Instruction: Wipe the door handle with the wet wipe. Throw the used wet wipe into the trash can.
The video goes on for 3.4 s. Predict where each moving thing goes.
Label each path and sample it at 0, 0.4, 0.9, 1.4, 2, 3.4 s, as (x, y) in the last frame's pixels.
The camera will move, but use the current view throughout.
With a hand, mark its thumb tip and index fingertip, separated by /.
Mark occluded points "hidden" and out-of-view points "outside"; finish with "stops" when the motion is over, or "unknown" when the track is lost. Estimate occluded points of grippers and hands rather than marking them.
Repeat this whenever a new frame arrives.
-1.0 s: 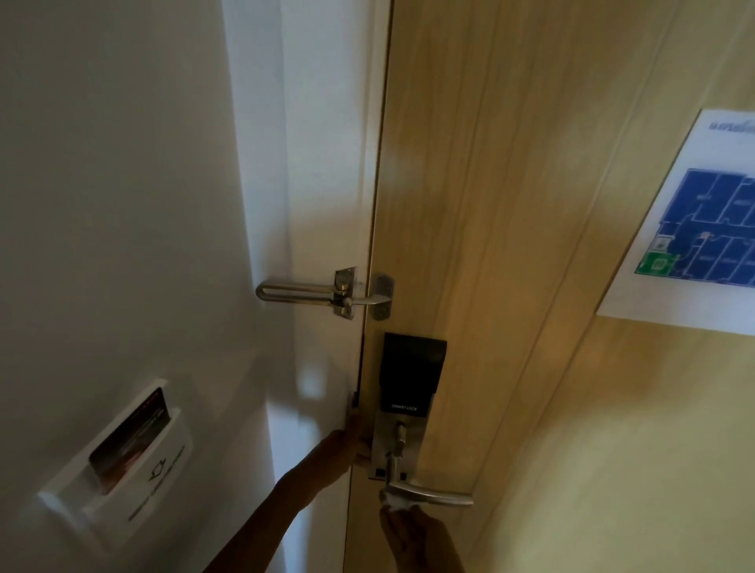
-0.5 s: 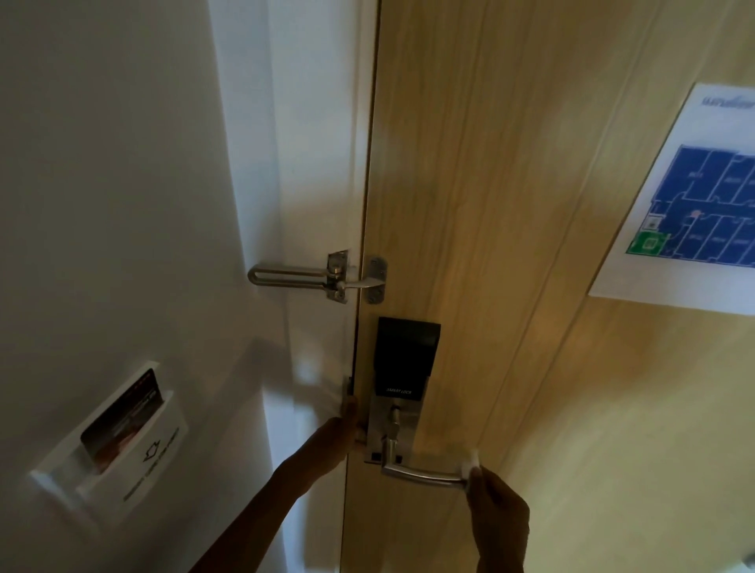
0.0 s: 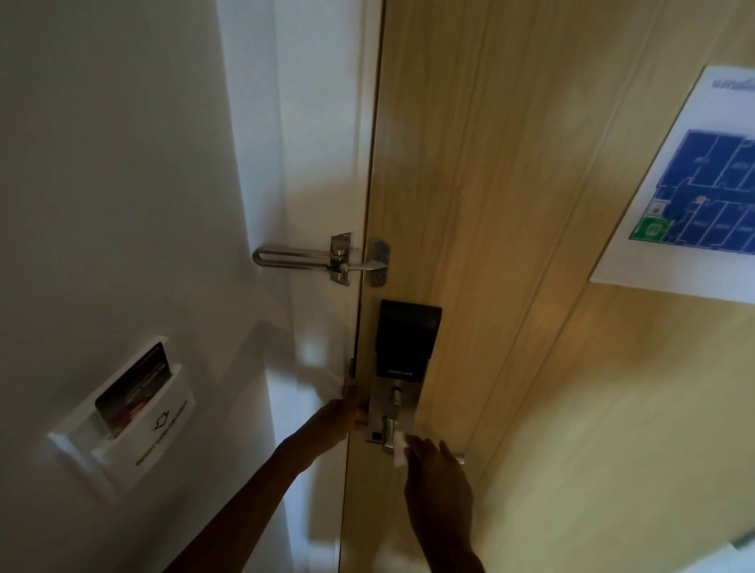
white wet wipe: (400, 449) (384, 455) (458, 465) (537, 550) outside outside
left hand: (355, 383)/(374, 416) (357, 384)/(373, 414) (357, 394)/(375, 413) (398, 474)/(402, 503) outside outside
right hand: (411, 444)/(406, 424) (393, 472)/(384, 448) (463, 466)/(466, 458) (545, 542)/(542, 530) outside outside

